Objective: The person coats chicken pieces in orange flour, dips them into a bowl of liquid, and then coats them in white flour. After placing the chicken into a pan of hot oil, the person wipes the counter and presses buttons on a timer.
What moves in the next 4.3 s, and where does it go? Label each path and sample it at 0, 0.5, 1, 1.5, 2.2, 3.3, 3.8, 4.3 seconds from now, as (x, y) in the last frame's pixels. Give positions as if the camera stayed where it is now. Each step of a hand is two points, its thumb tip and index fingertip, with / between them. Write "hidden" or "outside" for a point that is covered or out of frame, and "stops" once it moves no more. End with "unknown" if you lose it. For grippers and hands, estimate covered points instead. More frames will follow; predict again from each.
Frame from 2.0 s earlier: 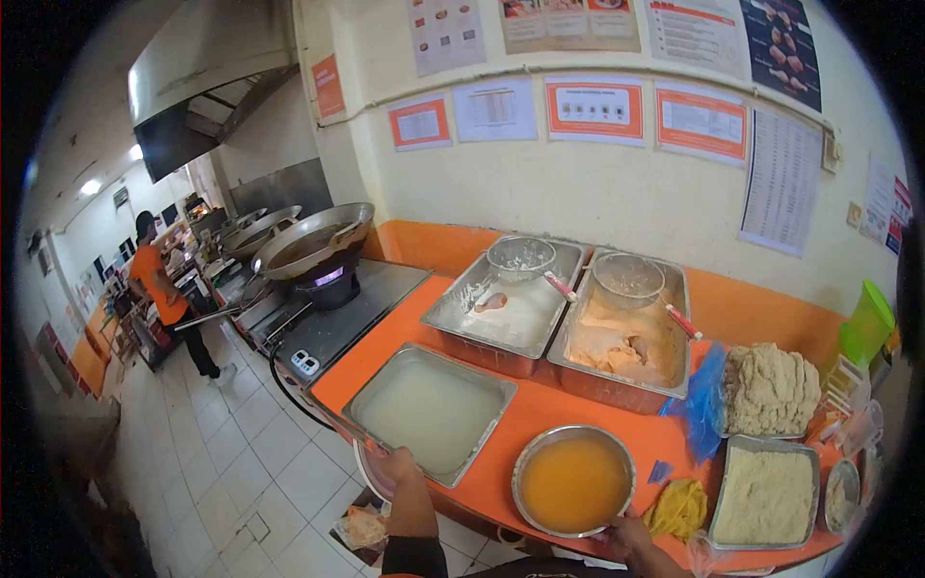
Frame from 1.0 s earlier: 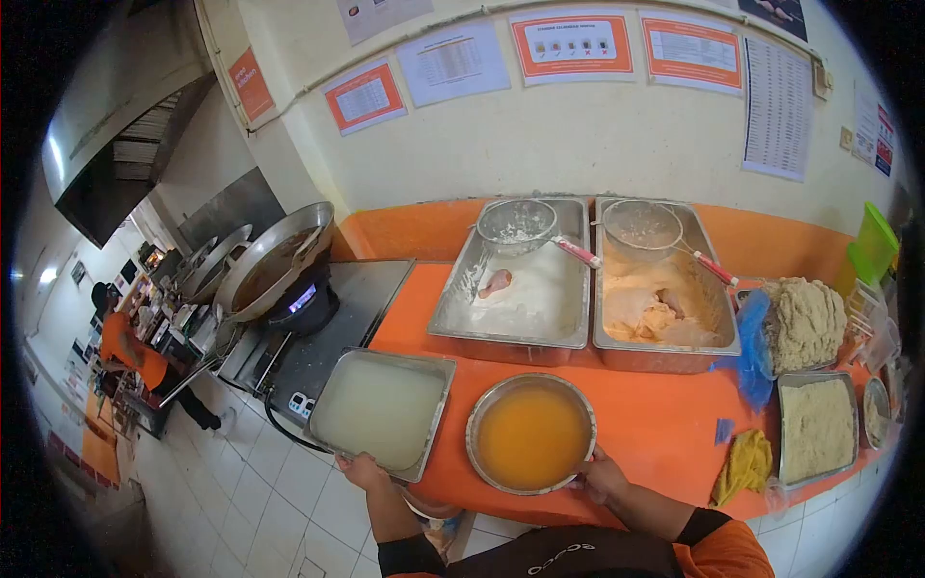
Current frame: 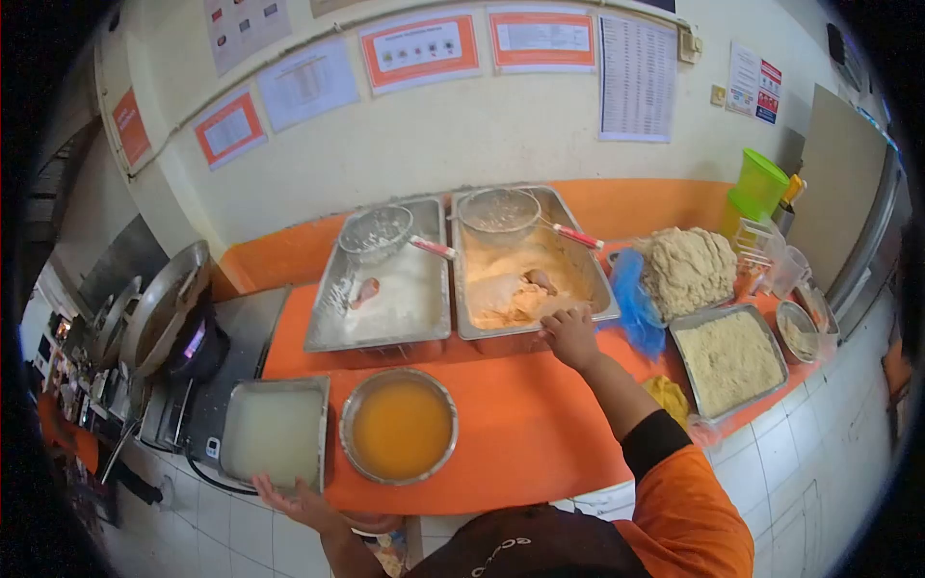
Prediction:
large steel tray of orange flour: (528, 267) (564, 353) (564, 366) stops
wire sieve with red handle: (499, 211) (530, 274) (532, 291) stops
left hand: (294, 478)/(263, 473) (502, 429)/(485, 408) (559, 405)/(541, 408) (536, 407)/(526, 389) (552, 395)/(554, 394) (538, 406)/(556, 403) (525, 399)/(547, 406) (513, 379)/(541, 376)
right hand: (548, 330)/(548, 316) (597, 458)/(592, 443) (625, 449)/(628, 438) (572, 388)/(568, 383) (545, 402)/(554, 388) (548, 424)/(554, 418) (536, 450)/(536, 442) (534, 457)/(530, 448)

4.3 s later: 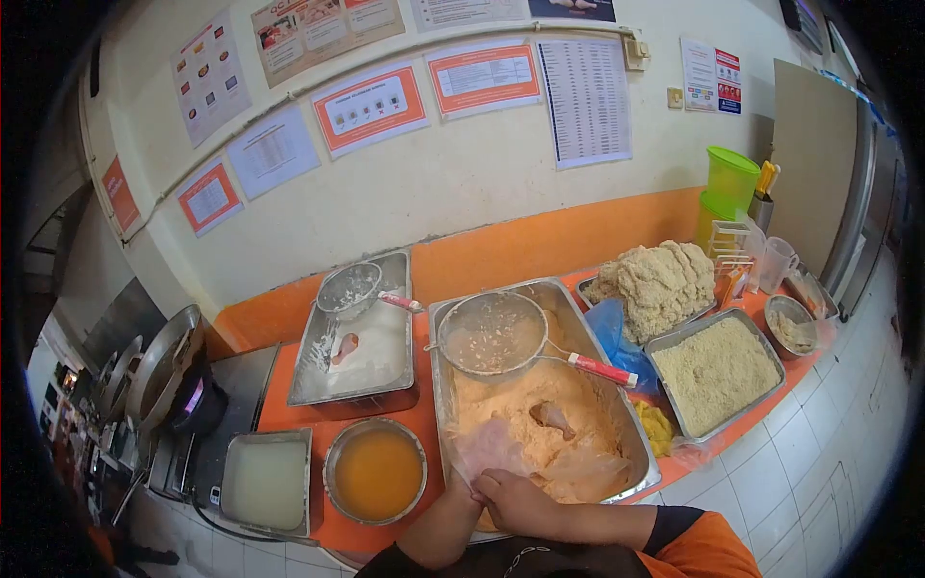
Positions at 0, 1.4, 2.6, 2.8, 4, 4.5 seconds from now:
left hand: (470, 423)/(500, 418) (528, 455)/(523, 456) (552, 454)/(540, 460) (552, 459)/(543, 464) (518, 478)/(516, 463) (506, 460)/(505, 453)
right hand: (487, 497)/(481, 489) (568, 434)/(580, 424) (551, 391)/(513, 416) (555, 389)/(520, 406) (549, 469)/(542, 460) (537, 442)/(533, 430)

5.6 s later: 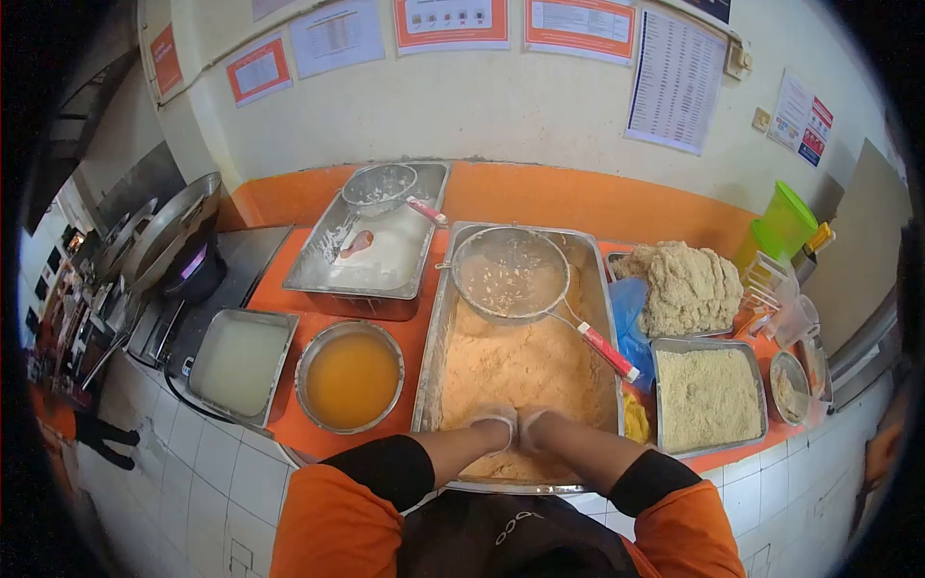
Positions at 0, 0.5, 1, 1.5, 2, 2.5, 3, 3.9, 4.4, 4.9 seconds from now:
left hand: (505, 435)/(501, 429) (504, 364)/(519, 369) (494, 368)/(505, 369) (479, 373)/(474, 370) (504, 405)/(507, 402) (493, 396)/(481, 385) (494, 396)/(488, 386) (466, 449)/(461, 446) (494, 455)/(488, 446) (523, 384)/(527, 379)
right hand: (519, 441)/(524, 430) (508, 377)/(515, 371) (500, 393)/(495, 387) (476, 431)/(473, 409) (496, 385)/(489, 362) (505, 410)/(501, 393) (512, 396)/(506, 377) (509, 463)/(513, 454) (489, 407)/(495, 399) (507, 374)/(509, 365)

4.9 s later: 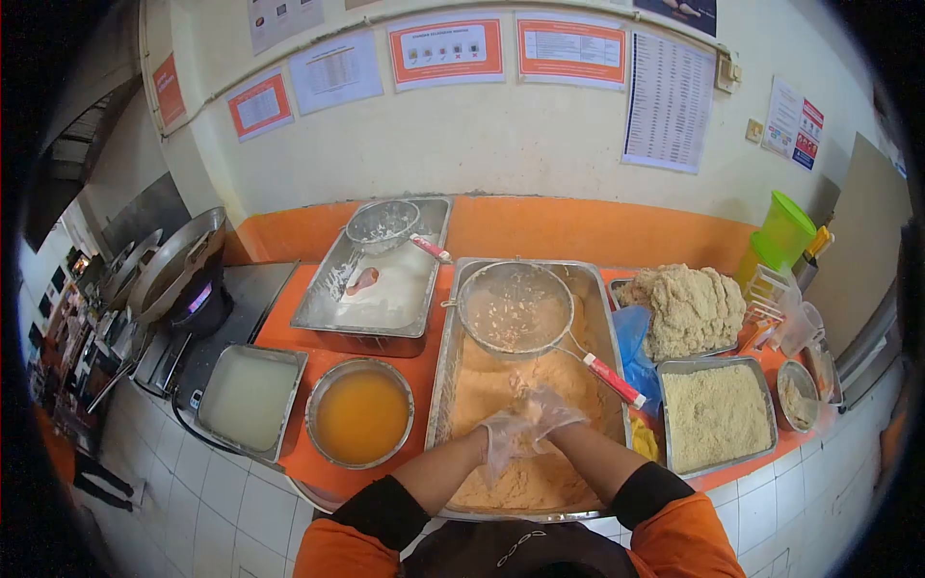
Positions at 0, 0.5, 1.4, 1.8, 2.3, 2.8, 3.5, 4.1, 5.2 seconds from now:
chicken drumstick: (526, 403) (522, 404) (518, 416) (506, 411) hidden hidden (522, 432) hidden (509, 410)
left hand: (531, 416)/(535, 411) (529, 430)/(529, 431) (513, 414)/(520, 417) (490, 409)/(494, 412) (482, 441)/(481, 433) (491, 391)/(473, 382) (493, 441)/(494, 430) (477, 414)/(471, 408) (499, 407)/(497, 405)
right hand: (516, 406)/(517, 397) (518, 394)/(524, 395) (529, 405)/(536, 404) (519, 409)/(526, 405) (512, 495)/(511, 492) (515, 439)/(514, 428) (523, 405)/(534, 380) (471, 404)/(474, 373) (517, 410)/(510, 401)

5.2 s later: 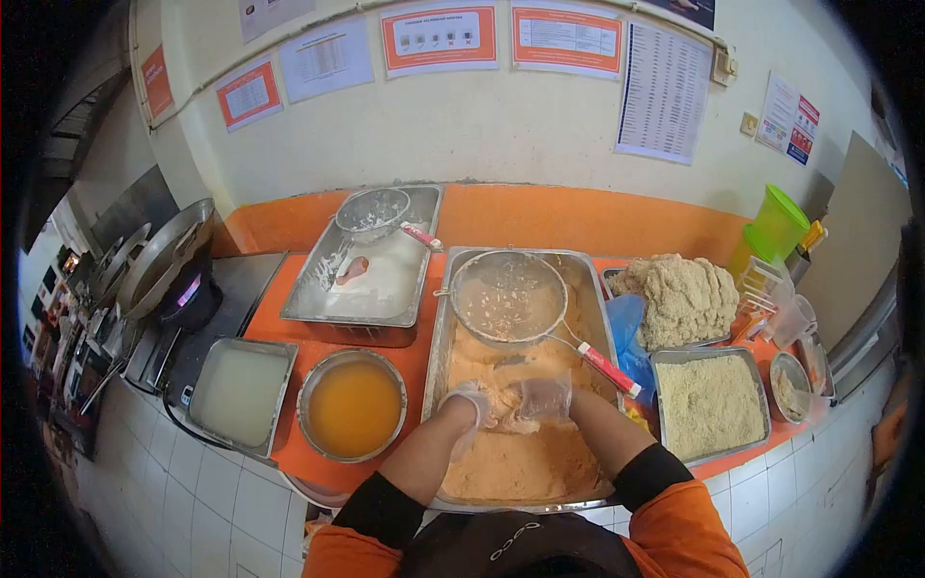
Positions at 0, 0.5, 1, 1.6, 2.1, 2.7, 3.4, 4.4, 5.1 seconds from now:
chicken drumstick: (503, 400) (488, 406) (505, 388) (497, 395) (491, 401) (509, 388) hidden (512, 409) (514, 425)
left hand: (493, 398)/(491, 395) (481, 376)/(467, 374) (483, 393)/(471, 391) (479, 374)/(468, 378) (474, 372)/(474, 382) (476, 372)/(485, 377) (478, 413)/(471, 409) (487, 427)/(483, 414) (480, 387)/(473, 381)
right hand: (512, 401)/(504, 391) (489, 485)/(480, 469) (510, 410)/(501, 380) (528, 454)/(526, 441) (509, 455)/(516, 452) (517, 392)/(501, 375) (547, 401)/(553, 394) (522, 407)/(514, 396) (487, 478)/(463, 454)

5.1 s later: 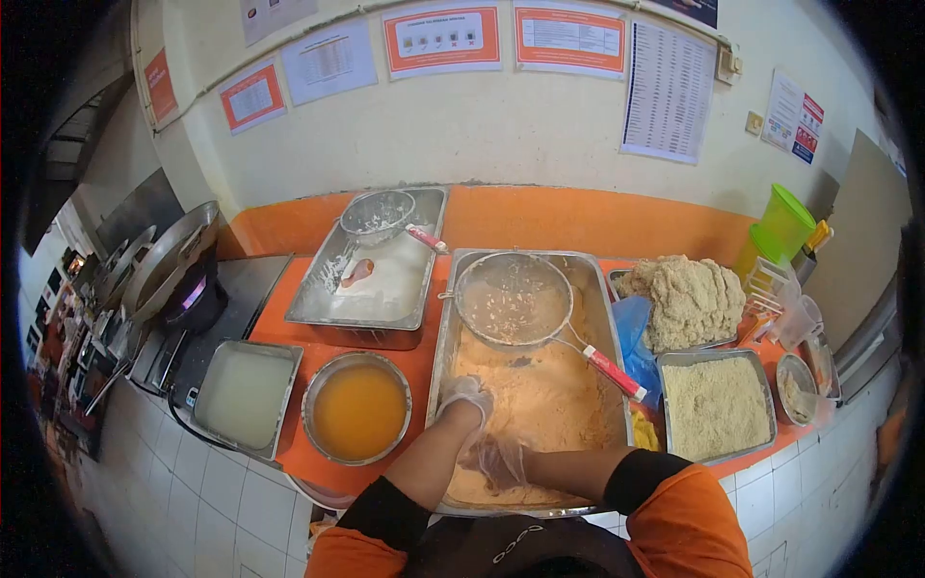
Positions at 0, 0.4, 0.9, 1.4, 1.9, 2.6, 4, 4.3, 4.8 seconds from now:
chicken drumstick: (519, 428) (520, 437) (515, 418) (510, 397) (503, 419) (496, 428) (364, 417) (348, 417) (358, 417)
left hand: (485, 390)/(478, 384) (487, 426)/(480, 418) (507, 445)/(502, 427) (497, 383)/(499, 384) (490, 400)/(483, 393) (496, 400)/(484, 391) (344, 392)/(325, 383) (353, 408)/(335, 394) (344, 396)/(321, 376)
right hand: (492, 481)/(467, 457) (513, 401)/(514, 386) (521, 445)/(520, 435) (521, 412)/(518, 381) (545, 401)/(550, 393) (548, 392)/(549, 384) (537, 397)/(544, 388) stops

